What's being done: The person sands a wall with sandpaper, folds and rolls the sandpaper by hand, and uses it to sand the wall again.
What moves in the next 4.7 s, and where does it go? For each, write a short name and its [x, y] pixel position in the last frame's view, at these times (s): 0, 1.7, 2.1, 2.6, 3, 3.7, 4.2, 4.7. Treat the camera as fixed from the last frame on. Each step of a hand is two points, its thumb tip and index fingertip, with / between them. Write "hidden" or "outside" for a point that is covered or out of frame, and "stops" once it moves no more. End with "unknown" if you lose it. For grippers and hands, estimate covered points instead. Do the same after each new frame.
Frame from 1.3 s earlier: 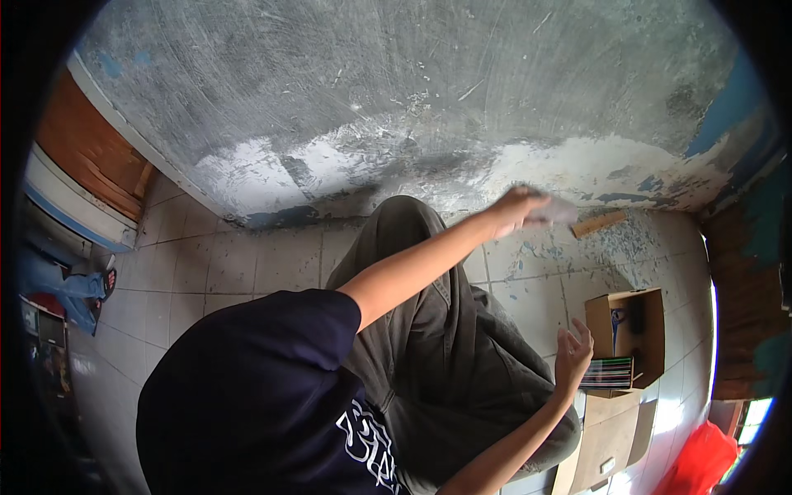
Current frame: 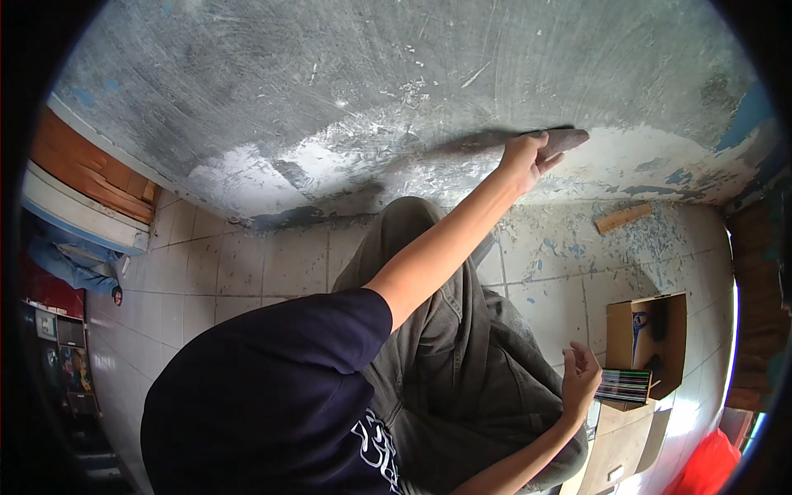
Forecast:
folded grey-brown sandpaper: [559, 141] [549, 138] [555, 138] [555, 137] [556, 138] [541, 138] [553, 138] [546, 140]
left hand: [552, 130]/[552, 132] [545, 134]/[552, 143] [553, 132]/[559, 141] [552, 129]/[553, 146] [554, 130]/[554, 145] [546, 132]/[543, 152] [546, 129]/[546, 141] [544, 134]/[546, 146]

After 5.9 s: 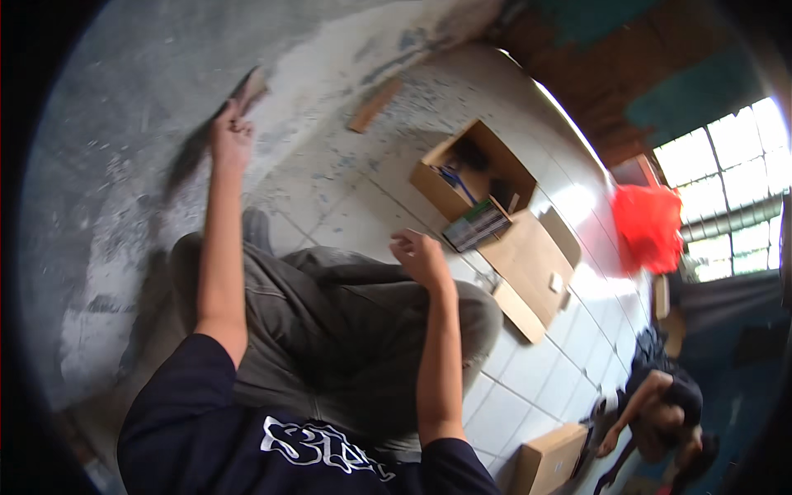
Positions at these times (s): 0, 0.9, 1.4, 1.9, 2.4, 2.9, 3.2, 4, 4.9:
folded grey-brown sandpaper: [246, 93] [252, 96] [259, 92] [264, 90] [262, 89] [234, 94] [219, 110] [221, 114] [191, 122]
left hand: [236, 96]/[239, 92] [237, 94]/[241, 89] [240, 95]/[241, 92] [245, 89]/[246, 90] [246, 86]/[248, 83] [219, 99]/[222, 97] [207, 113]/[208, 112] [212, 114]/[213, 114] [176, 132]/[184, 125]

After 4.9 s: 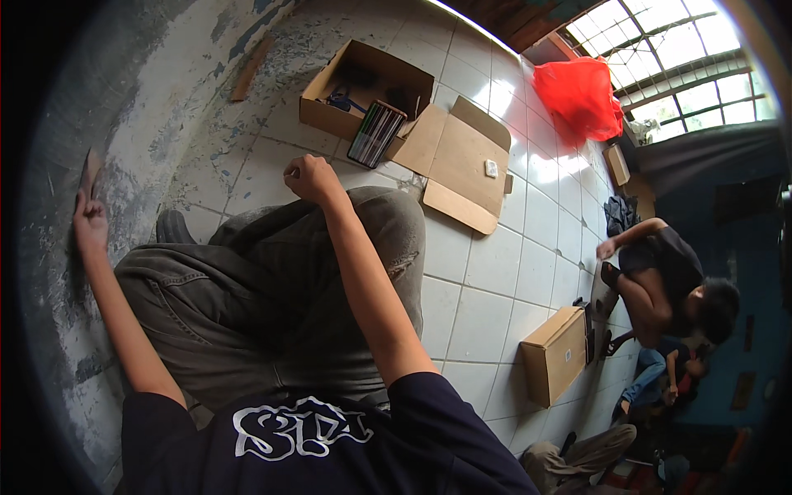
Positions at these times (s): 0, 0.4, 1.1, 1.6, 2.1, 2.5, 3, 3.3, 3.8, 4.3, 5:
folded grey-brown sandpaper: [90, 174] [80, 191] [84, 191] [86, 191] [87, 191] [88, 193] [94, 181] [89, 168] [98, 157] [99, 155] [105, 136]
left hand: [82, 191]/[86, 181] [75, 207]/[80, 197] [77, 203]/[84, 199] [79, 204]/[85, 198] [80, 208]/[83, 196] [80, 210]/[85, 199] [87, 197]/[87, 190] [82, 186]/[84, 179] [89, 175]/[88, 167] [90, 172]/[89, 163] [104, 137]/[102, 142]

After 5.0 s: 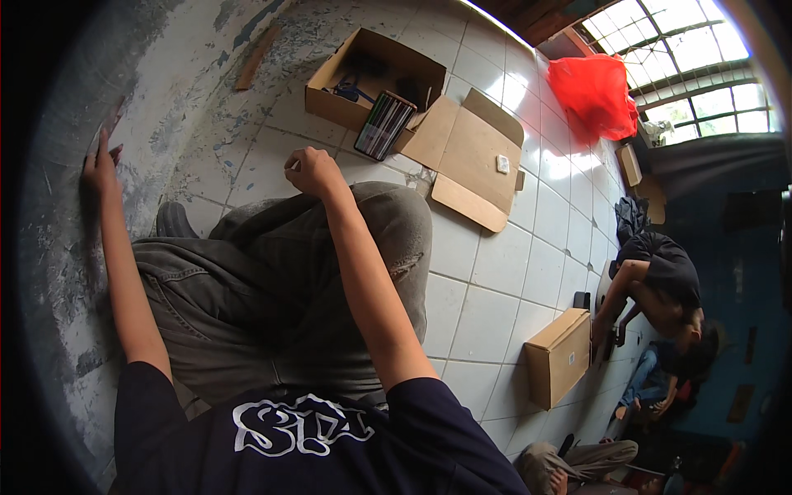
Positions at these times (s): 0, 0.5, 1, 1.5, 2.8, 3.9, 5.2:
folded grey-brown sandpaper: [109, 127] [143, 77] [154, 63] [151, 59] [112, 114] [74, 168] [96, 154]
black and silver vape device: hidden hidden hidden hidden hidden [533, 384] [551, 351]
left hand: [107, 129]/[106, 134] [138, 79]/[143, 84] [152, 59]/[156, 74] [147, 57]/[153, 65] [102, 119]/[105, 120] [69, 170]/[71, 171] [89, 153]/[91, 152]
right hand: [292, 169]/[291, 165] [300, 172]/[299, 165] [302, 166]/[301, 163] [300, 170]/[299, 165] [433, 290]/[430, 285] [514, 373]/[556, 345] [537, 341]/[569, 297]

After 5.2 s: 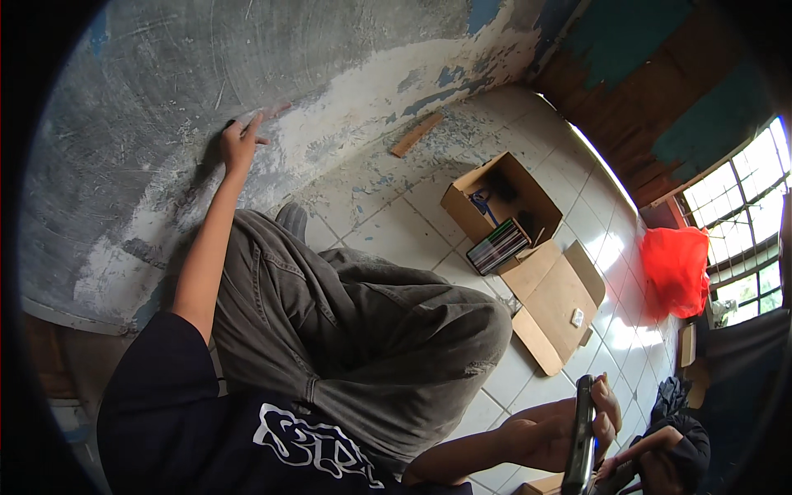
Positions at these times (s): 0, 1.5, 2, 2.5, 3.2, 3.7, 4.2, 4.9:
folded grey-brown sandpaper: [264, 118] [284, 115] [279, 83] [279, 101] [278, 109] [277, 98] [279, 106] [287, 127]
left hand: [260, 112]/[259, 111] [275, 113]/[273, 114] [274, 84]/[273, 90] [274, 101]/[273, 100] [272, 112]/[272, 113] [274, 101]/[274, 104] [276, 106]/[276, 112] [284, 122]/[282, 125]
right hand: [573, 425]/[605, 402] [481, 399]/[492, 390] [376, 265]/[382, 249] [356, 259]/[360, 252] [354, 257]/[357, 253] stops

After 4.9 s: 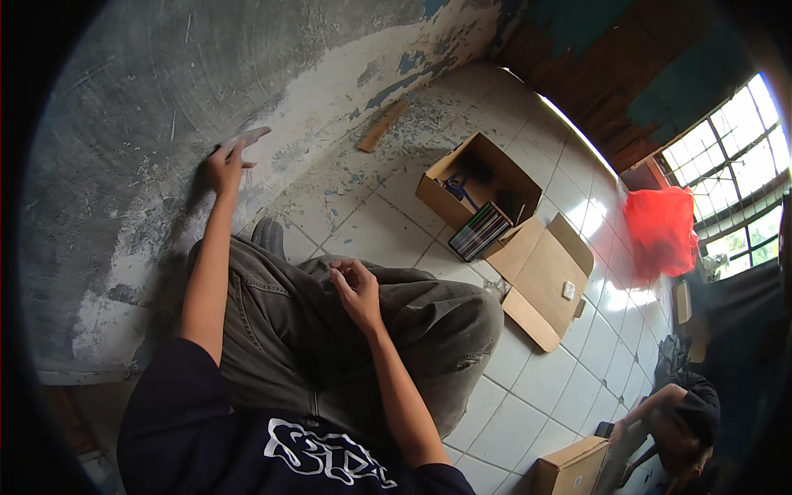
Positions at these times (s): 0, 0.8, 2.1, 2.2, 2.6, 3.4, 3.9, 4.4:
folded grey-brown sandpaper: [246, 140] [228, 145] [249, 100] [288, 116] [328, 192] [357, 222] [374, 209] [381, 206]
left hand: [242, 136]/[241, 139] [222, 142]/[224, 143] [263, 101]/[266, 104] [300, 116]/[305, 115] [325, 177]/[324, 186] [359, 218]/[356, 214] [355, 214]/[359, 196] [350, 206]/[346, 179]
right hand: [335, 267]/[335, 263] [331, 266]/[332, 262] [320, 264]/[318, 260] [337, 266]/[335, 263] [349, 259]/[348, 251] [366, 214]/[365, 207] [379, 210]/[387, 201] [383, 207]/[385, 199]

